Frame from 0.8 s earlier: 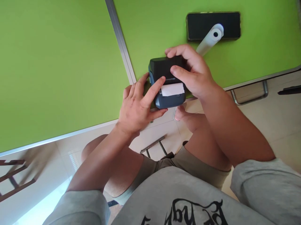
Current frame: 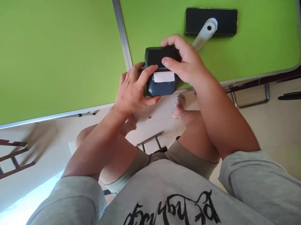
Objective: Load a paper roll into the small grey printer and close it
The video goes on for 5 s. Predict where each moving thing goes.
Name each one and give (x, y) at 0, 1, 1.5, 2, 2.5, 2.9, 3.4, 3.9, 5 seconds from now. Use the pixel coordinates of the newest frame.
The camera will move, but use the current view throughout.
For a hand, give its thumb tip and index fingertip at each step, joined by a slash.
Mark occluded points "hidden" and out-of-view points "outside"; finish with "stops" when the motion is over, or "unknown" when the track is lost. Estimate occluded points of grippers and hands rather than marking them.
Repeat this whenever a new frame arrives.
left hand: (162, 99)/(154, 67) (103, 37)/(103, 65) (109, 35)/(106, 62) (117, 37)/(111, 67) (128, 38)/(127, 50) (122, 67)/(127, 76) (155, 101)/(145, 66) (160, 98)/(147, 67) (163, 95)/(143, 62)
right hand: (160, 58)/(159, 50) (236, 11)/(200, 57) (234, 10)/(196, 53) (226, 4)/(198, 51) (217, 3)/(196, 50) (212, 6)/(195, 50) (186, 22)/(188, 50) (168, 40)/(182, 64) (167, 52)/(179, 57)

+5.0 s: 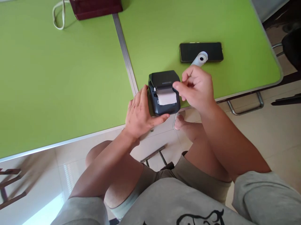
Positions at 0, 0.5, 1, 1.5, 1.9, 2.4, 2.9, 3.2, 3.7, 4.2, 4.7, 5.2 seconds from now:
thin white paper roll with wide black core: (166, 96) (166, 96) (166, 92) (199, 72) (211, 68) (224, 63) stops
white paper roll with narrow core: (200, 61) (200, 61) (200, 61) (200, 61) (200, 61) (200, 61) (197, 61) (188, 68) (186, 73) (189, 72) (186, 74) (166, 82)
left hand: (169, 115)/(148, 86) (174, 102)/(153, 79) (174, 107)/(156, 80) (163, 100)/(155, 77) (164, 100)/(154, 76) (153, 97)/(154, 76) (152, 97)/(156, 77) (153, 95)/(156, 76) (154, 94)/(157, 76) (155, 94)/(156, 78) (157, 95)/(157, 78) (156, 97)/(157, 79)
right hand: (171, 81)/(182, 84) (165, 79)/(169, 82) (170, 92)/(162, 87) (199, 72)/(195, 66) unknown

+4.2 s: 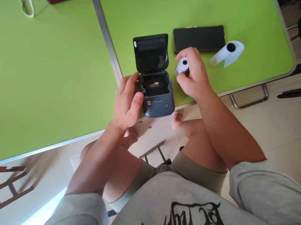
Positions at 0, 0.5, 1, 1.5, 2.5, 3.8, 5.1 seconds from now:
white paper roll with narrow core: (183, 66) (178, 69) (155, 80) (155, 92) (159, 103) stops
left hand: (139, 96)/(143, 75) (142, 97)/(144, 75) (141, 99)/(143, 77) (154, 103)/(142, 73) (158, 109)/(138, 68) (148, 96)/(145, 75) (164, 122)/(140, 86)
right hand: (172, 73)/(172, 63) (173, 75)/(177, 58) (156, 85)/(155, 84) (159, 108)/(160, 110) (171, 74)/(163, 61) (158, 76)/(151, 75) (162, 70)/(157, 74)

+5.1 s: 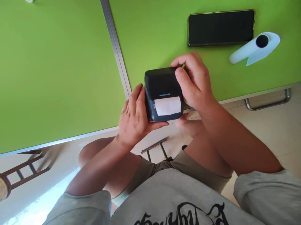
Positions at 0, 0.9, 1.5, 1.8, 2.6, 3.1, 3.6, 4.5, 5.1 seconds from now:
thin white paper roll with wide black core: (252, 49) (252, 49) (252, 49) (252, 49) (252, 49) (252, 49) (249, 48) (162, 80) (167, 90)
white paper roll with narrow core: (168, 106) (168, 106) (168, 106) (164, 90) (215, 56) (200, 55) stops
right hand: (174, 67)/(167, 70) (166, 93)/(171, 70) (162, 79)/(162, 82) (169, 89)/(157, 80) (191, 57)/(199, 55) (220, 53)/(229, 27) (232, 54)/(241, 41) (171, 83)/(166, 87) (167, 85)/(166, 88)

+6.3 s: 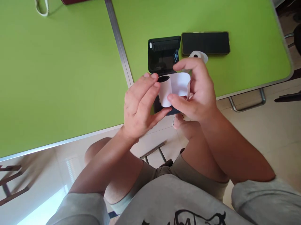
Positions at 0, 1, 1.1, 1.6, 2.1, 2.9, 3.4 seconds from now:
thin white paper roll with wide black core: (166, 91) (159, 103) (159, 104) (201, 71) (165, 102) (162, 103) (157, 97)
left hand: (173, 110)/(163, 82) (168, 117)/(149, 71) (168, 117)/(152, 75) (169, 117)/(153, 70) (161, 112)/(164, 93) (158, 117)/(163, 82) (149, 109)/(163, 79)
right hand: (166, 97)/(170, 73) (162, 104)/(170, 85) (158, 109)/(164, 86) (199, 77)/(201, 59) (170, 103)/(160, 100) (164, 100)/(159, 96) (164, 99)/(164, 104)

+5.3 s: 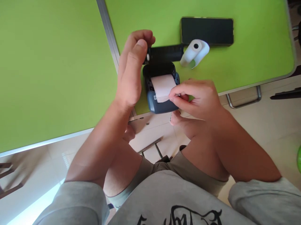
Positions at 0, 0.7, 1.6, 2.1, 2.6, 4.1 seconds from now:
thin white paper roll with wide black core: (163, 84) (166, 94) (168, 95) (168, 95) (168, 95) (162, 81)
left hand: (143, 42)/(158, 40) (166, 72)/(163, 63) (167, 79)/(168, 52) (171, 114)/(150, 78) (168, 112)/(151, 80) (160, 115)/(147, 83)
right hand: (173, 94)/(172, 104) (175, 97)/(175, 104) (165, 75)/(186, 86) (169, 67)/(186, 86) (184, 51)/(182, 83) (165, 80)/(156, 74)

